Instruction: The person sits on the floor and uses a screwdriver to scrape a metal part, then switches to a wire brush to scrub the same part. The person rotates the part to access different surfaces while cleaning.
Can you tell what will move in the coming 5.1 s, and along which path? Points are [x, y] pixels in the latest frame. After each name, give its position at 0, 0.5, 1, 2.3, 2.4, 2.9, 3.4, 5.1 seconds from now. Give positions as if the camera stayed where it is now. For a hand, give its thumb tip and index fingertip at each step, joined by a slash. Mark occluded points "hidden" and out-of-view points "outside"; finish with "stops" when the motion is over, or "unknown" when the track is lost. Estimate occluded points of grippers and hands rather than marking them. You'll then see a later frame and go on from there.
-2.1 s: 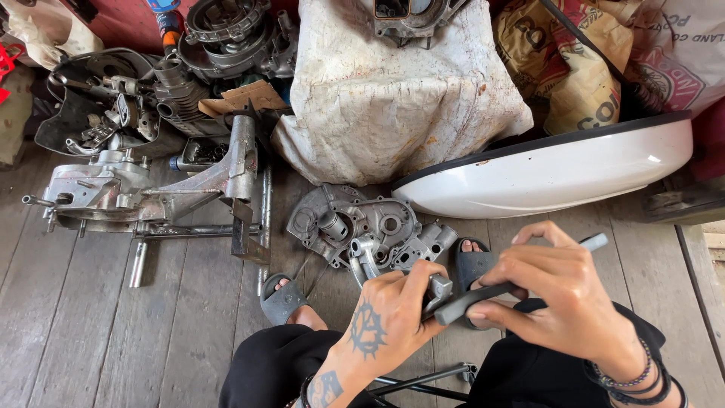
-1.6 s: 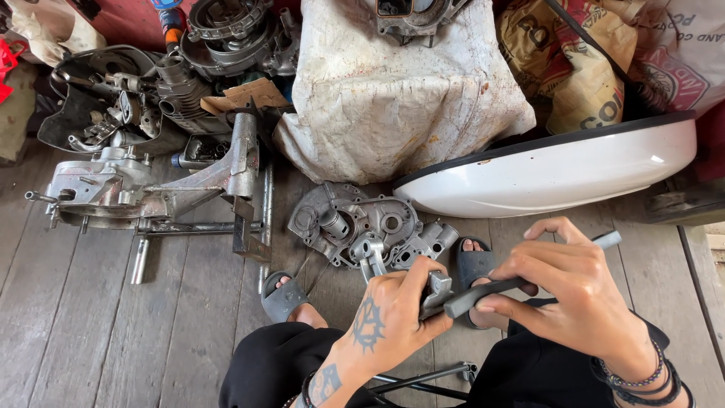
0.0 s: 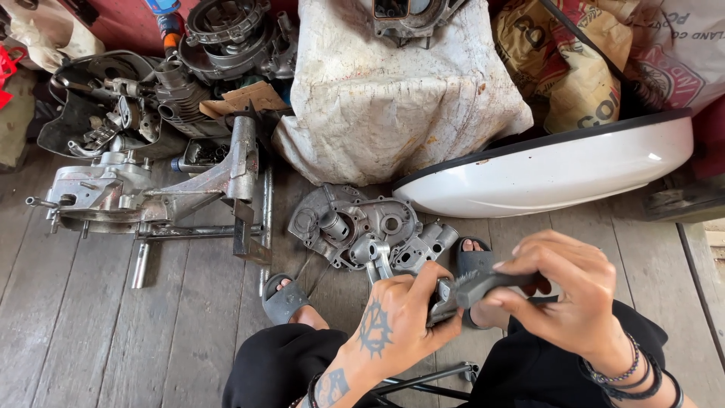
curved metal brake shoe: [435, 297] [430, 293] [432, 296] [422, 290] [422, 288] [434, 291] [436, 296] [315, 288]
black-handled wire brush: [512, 280] [507, 291] [515, 283] [509, 277] [507, 276] [485, 293] [489, 297] hidden
left hand: [463, 306]/[446, 286] [461, 309]/[435, 282] [451, 306]/[438, 286] [456, 298]/[430, 278] [458, 300]/[429, 267] [448, 310]/[434, 279] [451, 317]/[438, 287] [350, 289]/[335, 291]
right hand: [490, 301]/[508, 275] [468, 316]/[495, 289] [479, 301]/[510, 282] [486, 293]/[497, 274] [487, 288]/[491, 273] [449, 292]/[448, 273] [461, 305]/[452, 278] [330, 383]/[336, 382]

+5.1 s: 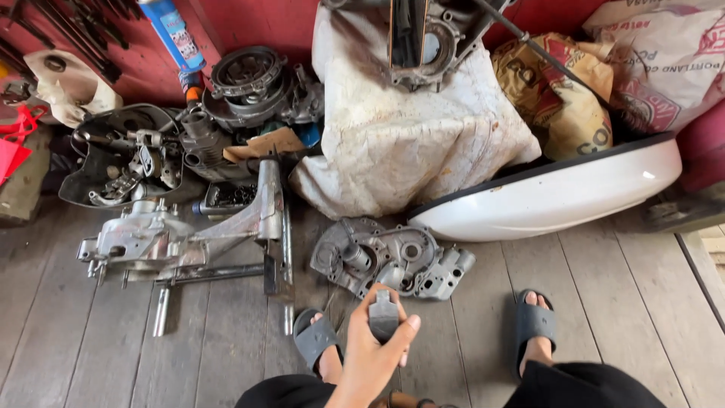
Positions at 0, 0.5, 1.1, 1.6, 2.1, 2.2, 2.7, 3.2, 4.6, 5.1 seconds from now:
curved metal brake shoe: [383, 317] [333, 349] [357, 329] [328, 331] outside outside outside outside outside outside
black-handled wire brush: hidden [383, 379] outside outside outside outside outside outside outside outside
left hand: [416, 315]/[402, 318] [370, 344]/[358, 350] [389, 323]/[379, 326] [360, 329]/[352, 329] outside outside outside outside outside outside
right hand: outside [378, 392]/[396, 390] outside outside outside outside outside outside outside outside

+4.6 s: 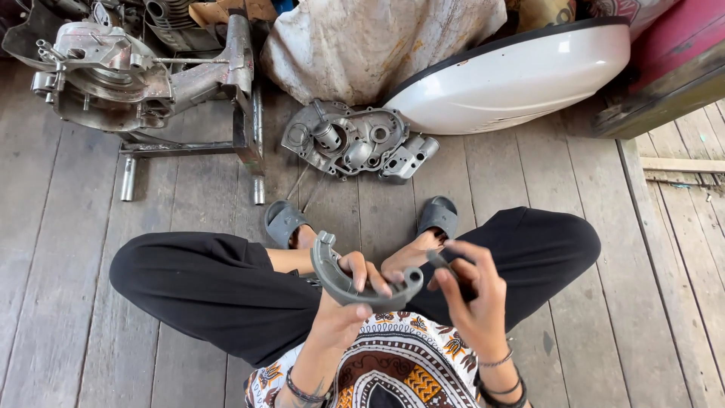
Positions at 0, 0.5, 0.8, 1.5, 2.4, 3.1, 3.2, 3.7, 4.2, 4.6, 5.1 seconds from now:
curved metal brake shoe: [353, 292] [376, 323] [384, 316] [396, 288] [388, 285] [370, 282] [370, 282] [369, 293] [374, 297] [349, 274] [375, 259]
black-handled wire brush: [453, 275] [460, 294] [446, 304] [450, 299] [425, 316] [439, 290] [447, 283] [454, 293] [442, 311] [453, 306] [429, 314]
left hand: [369, 308]/[359, 289] [411, 330]/[398, 264] [410, 324]/[399, 245] [399, 308]/[408, 261] [351, 317]/[407, 241] [340, 320]/[387, 235] [348, 326]/[385, 235] [415, 347]/[357, 237] [415, 336]/[381, 251] [391, 316]/[352, 237] [399, 286]/[399, 248]
right hand: [441, 273]/[449, 248] [466, 286]/[446, 258] [441, 304]/[423, 270] [408, 301]/[434, 254] [393, 316]/[412, 320] [403, 295]/[425, 288] [415, 283]/[434, 279] [436, 286]/[436, 280] [415, 317]/[419, 314] [435, 303]/[433, 299] [397, 309]/[410, 311]

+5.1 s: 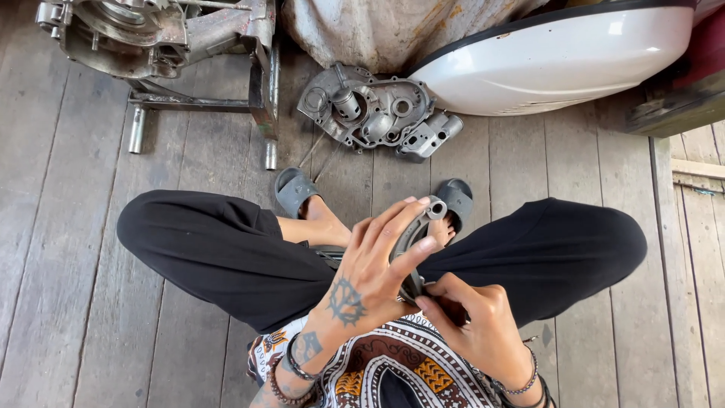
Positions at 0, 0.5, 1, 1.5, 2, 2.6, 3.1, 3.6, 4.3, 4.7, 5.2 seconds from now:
curved metal brake shoe: [406, 247] [414, 258] [394, 278] [398, 286] [424, 290] [404, 300] [405, 302] [416, 293] [440, 260] [448, 255] [395, 265]
black-handled wire brush: [455, 309] [452, 309] [484, 287] [458, 308] [474, 306] [454, 306] [457, 307] [468, 305] [488, 309] [495, 305] [468, 312]
left hand: [426, 277]/[437, 240] [447, 291]/[442, 252] [439, 341]/[391, 224] [451, 357]/[389, 223] [443, 372]/[406, 232] [384, 246]/[382, 242] [379, 247]/[375, 250] [393, 254]/[388, 236] [437, 297]/[419, 231] [449, 315]/[428, 232] [378, 267]/[375, 257]
right hand: [421, 300]/[434, 304] [432, 270]/[441, 291] [492, 266]/[477, 269] [456, 342]/[420, 288] [471, 350]/[436, 266] [428, 355]/[412, 277] [430, 358]/[413, 286] [453, 353]/[428, 288] [476, 332]/[493, 311] [480, 320]/[498, 309] [438, 327]/[434, 275]

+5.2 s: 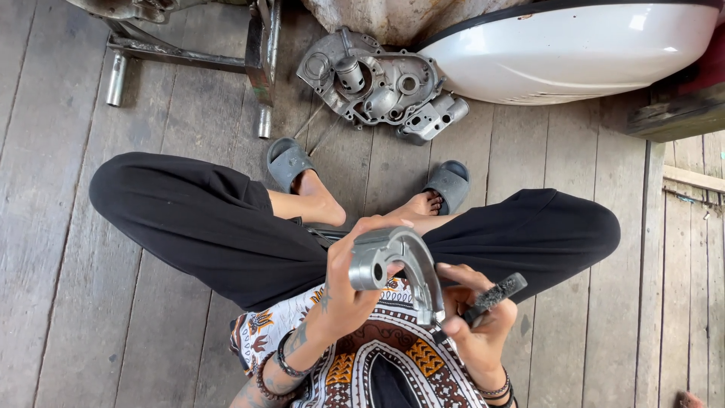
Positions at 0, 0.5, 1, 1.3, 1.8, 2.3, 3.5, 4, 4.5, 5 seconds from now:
curved metal brake shoe: [408, 255] [420, 280] [442, 303] [443, 318] [423, 303] [408, 286] [425, 284] [416, 284] [405, 268] [394, 256]
black-handled wire brush: [478, 309] [490, 284] [510, 278] [523, 287] [534, 249] [481, 268] [446, 286] [430, 301] [418, 294] [423, 311]
left hand: [393, 258]/[390, 246] [393, 276]/[431, 245] [443, 288]/[441, 264] [451, 299]/[434, 288] [434, 278]/[418, 286] [418, 261]/[416, 268] [433, 268]/[433, 223] [418, 267]/[414, 229] [410, 256]/[404, 217] [392, 236]/[380, 195]
right hand: [447, 323]/[443, 267] [441, 269]/[456, 249] [454, 253]/[472, 241] [470, 262]/[493, 244] [510, 231]/[582, 191] [465, 281]/[449, 269] [446, 266]/[446, 263] [429, 293]/[429, 294] [416, 301]/[414, 302] [424, 317]/[425, 319]

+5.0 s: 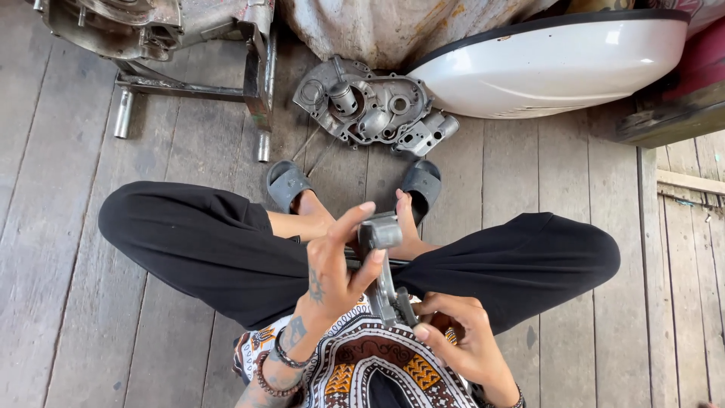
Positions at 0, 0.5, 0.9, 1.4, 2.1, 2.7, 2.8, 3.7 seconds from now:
curved metal brake shoe: [382, 266] [383, 270] [372, 258] [408, 286] [413, 281] [369, 221] [358, 209] [357, 106]
black-handled wire brush: [413, 320] [449, 302] [457, 301] [479, 292] [497, 277] [444, 243] [423, 233] [393, 127]
left hand: [379, 248]/[366, 210] [378, 248]/[387, 215] [370, 230]/[388, 206] [414, 279]/[409, 267] [429, 294]/[413, 268] [358, 198]/[385, 204] [349, 188]/[370, 193] [356, 114]/[349, 106]
right hand: [414, 325]/[416, 327] [451, 287]/[454, 255] [458, 287]/[462, 258] [487, 285]/[484, 258] [450, 283]/[470, 279] [446, 222]/[447, 220] [425, 217]/[422, 218] [387, 125]/[391, 119]

